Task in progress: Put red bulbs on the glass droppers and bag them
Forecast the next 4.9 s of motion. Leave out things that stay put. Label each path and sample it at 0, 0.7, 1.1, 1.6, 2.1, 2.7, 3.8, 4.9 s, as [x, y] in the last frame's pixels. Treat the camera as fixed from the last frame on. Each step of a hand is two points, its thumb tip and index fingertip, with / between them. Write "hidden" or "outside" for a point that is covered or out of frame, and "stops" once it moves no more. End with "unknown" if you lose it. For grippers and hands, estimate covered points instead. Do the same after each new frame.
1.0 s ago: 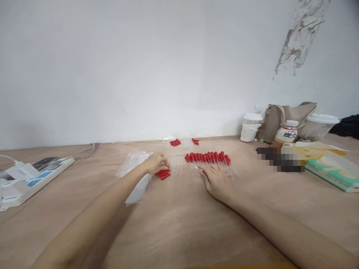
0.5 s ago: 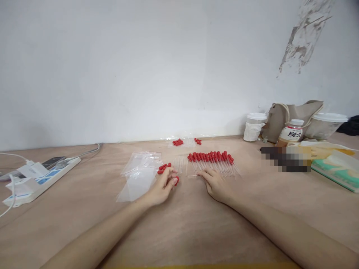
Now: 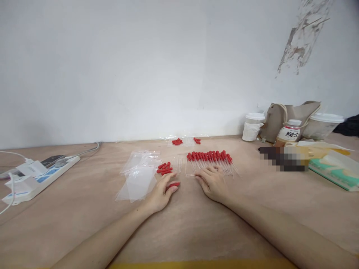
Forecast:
red rubber bulb: [174, 185] [175, 186] [177, 191] [178, 193] [191, 168] [184, 158] stops
clear glass dropper: [192, 176] [187, 184] [189, 187] [189, 192] [197, 176] [188, 165] hidden [190, 165]
clear glass dropper: hidden hidden hidden hidden hidden hidden [182, 166] [192, 180]
left hand: [176, 186]/[179, 176] [180, 187]/[182, 189] [182, 190]/[183, 194] [183, 193]/[185, 194] [174, 186]/[177, 179] [174, 186]/[176, 185] [172, 183]/[174, 183] [178, 185]/[181, 180]
right hand: [198, 177]/[195, 177] [194, 185]/[190, 187] [195, 186]/[191, 189] [189, 189]/[192, 198] [198, 176]/[200, 182] [188, 163]/[189, 168] [186, 162]/[188, 164] [199, 181]/[196, 182]

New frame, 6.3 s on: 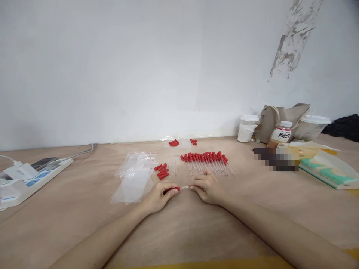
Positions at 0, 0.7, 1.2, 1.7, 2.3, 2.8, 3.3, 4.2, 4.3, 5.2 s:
red rubber bulb: [174, 189] [174, 190] [177, 184] [211, 154] hidden hidden hidden hidden hidden hidden
clear glass dropper: [187, 188] [186, 189] [189, 184] [218, 162] hidden hidden hidden hidden hidden hidden
red rubber bulb: hidden hidden hidden hidden hidden [162, 172] [162, 173] [177, 188] [177, 187] [177, 194]
clear glass dropper: hidden hidden hidden hidden hidden hidden [177, 167] [190, 185] [189, 186] [188, 192]
left hand: [178, 190]/[182, 194] [179, 191]/[181, 195] [176, 187]/[179, 179] [176, 190]/[178, 189] [175, 191]/[178, 189] [164, 174]/[165, 175] [164, 176]/[165, 176] [180, 190]/[179, 191] [180, 190]/[181, 190] [183, 195]/[182, 202]
right hand: [193, 186]/[191, 189] [190, 188]/[191, 192] [195, 185]/[195, 185] [216, 160]/[218, 167] [218, 161]/[221, 168] [180, 165]/[182, 168] [177, 163]/[179, 163] [197, 187]/[191, 187] [196, 188]/[189, 187] [193, 192]/[189, 193]

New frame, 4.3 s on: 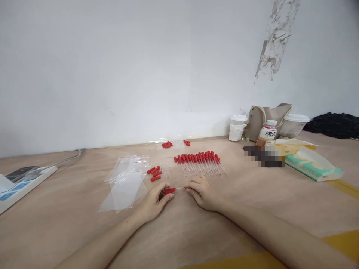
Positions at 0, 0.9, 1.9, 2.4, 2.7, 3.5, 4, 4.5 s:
red rubber bulb: [169, 191] [170, 197] [164, 189] [200, 151] hidden hidden hidden hidden
clear glass dropper: [182, 188] [181, 194] [177, 188] [208, 160] hidden hidden hidden hidden
left hand: [173, 193]/[174, 193] [176, 198]/[175, 205] [168, 190]/[171, 186] [167, 192]/[169, 190] [167, 192]/[169, 190] [157, 180]/[158, 179] [155, 180]/[158, 176] [159, 183]/[161, 180]
right hand: [189, 189]/[182, 189] [187, 194]/[183, 195] [187, 189]/[186, 192] [210, 163]/[211, 170] [202, 165]/[206, 174] [182, 177]/[184, 180] [162, 169]/[169, 163] unknown

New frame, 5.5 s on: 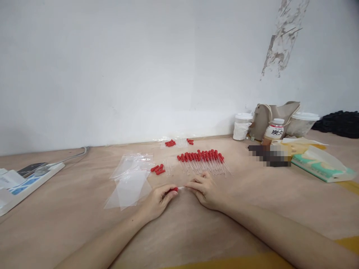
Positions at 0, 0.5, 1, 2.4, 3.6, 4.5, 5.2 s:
red rubber bulb: [173, 190] [174, 196] [173, 197] [175, 172] hidden hidden hidden
clear glass dropper: [185, 188] [185, 192] [183, 195] [186, 177] hidden hidden hidden
red rubber bulb: hidden hidden hidden hidden [154, 167] [169, 180] [173, 187]
clear glass dropper: hidden hidden hidden hidden [169, 169] [190, 174] [185, 186]
left hand: [177, 192]/[180, 193] [179, 196]/[180, 201] [179, 197]/[179, 202] [168, 188]/[168, 176] [159, 165]/[157, 167] [168, 180]/[169, 179] [175, 189]/[179, 190]
right hand: [192, 187]/[184, 187] [196, 190]/[186, 192] [193, 195]/[185, 197] [190, 179]/[194, 185] [172, 164]/[174, 164] [198, 175]/[192, 175] [193, 187]/[188, 189]

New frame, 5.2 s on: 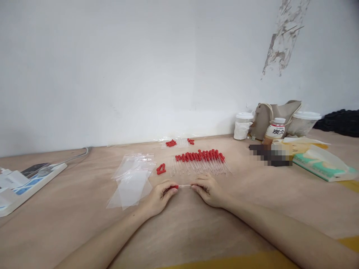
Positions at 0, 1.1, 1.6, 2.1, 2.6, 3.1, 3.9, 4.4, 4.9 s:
red rubber bulb: [174, 187] [175, 196] [173, 189] [195, 156] hidden hidden hidden hidden hidden
clear glass dropper: [186, 186] [186, 193] [184, 189] [200, 164] hidden hidden hidden hidden hidden
red rubber bulb: hidden hidden hidden hidden hidden hidden [160, 172] [161, 174] [175, 189]
clear glass dropper: hidden hidden hidden hidden hidden [176, 168] [194, 169] [193, 175] [187, 184]
left hand: [177, 188]/[180, 190] [180, 197]/[181, 200] [176, 191]/[179, 190] [172, 188]/[174, 186] [171, 188]/[175, 187] [171, 188]/[175, 188] [159, 175]/[161, 170] [161, 174]/[162, 174] [180, 190]/[178, 191]
right hand: [194, 187]/[190, 189] [193, 193]/[193, 197] [191, 192]/[191, 194] [196, 163]/[198, 170] [184, 163]/[186, 168] [178, 163]/[180, 165] [196, 171]/[195, 172] [201, 178]/[196, 178] [197, 183]/[194, 186]

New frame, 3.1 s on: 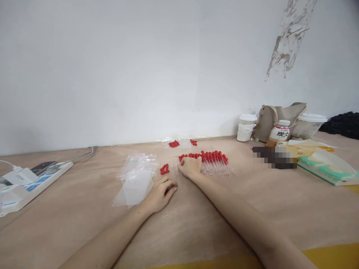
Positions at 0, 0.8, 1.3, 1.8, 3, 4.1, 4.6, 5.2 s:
red rubber bulb: hidden [164, 172] [165, 173] [179, 188] [181, 193] [190, 158] hidden hidden
clear glass dropper: [179, 168] [197, 169] [196, 175] [190, 184] [192, 191] [194, 166] hidden hidden
left hand: [175, 188]/[178, 188] [163, 174]/[165, 170] [164, 174]/[166, 174] [183, 190]/[182, 191] [186, 194]/[187, 196] [177, 188]/[179, 188] [162, 172]/[164, 171] [168, 165]/[167, 164]
right hand: [181, 164]/[183, 165] [199, 172]/[198, 172] [205, 178]/[199, 178] [200, 184]/[197, 186] [198, 189]/[198, 194] [189, 162]/[191, 169] [172, 167]/[175, 165] [174, 166]/[176, 165]

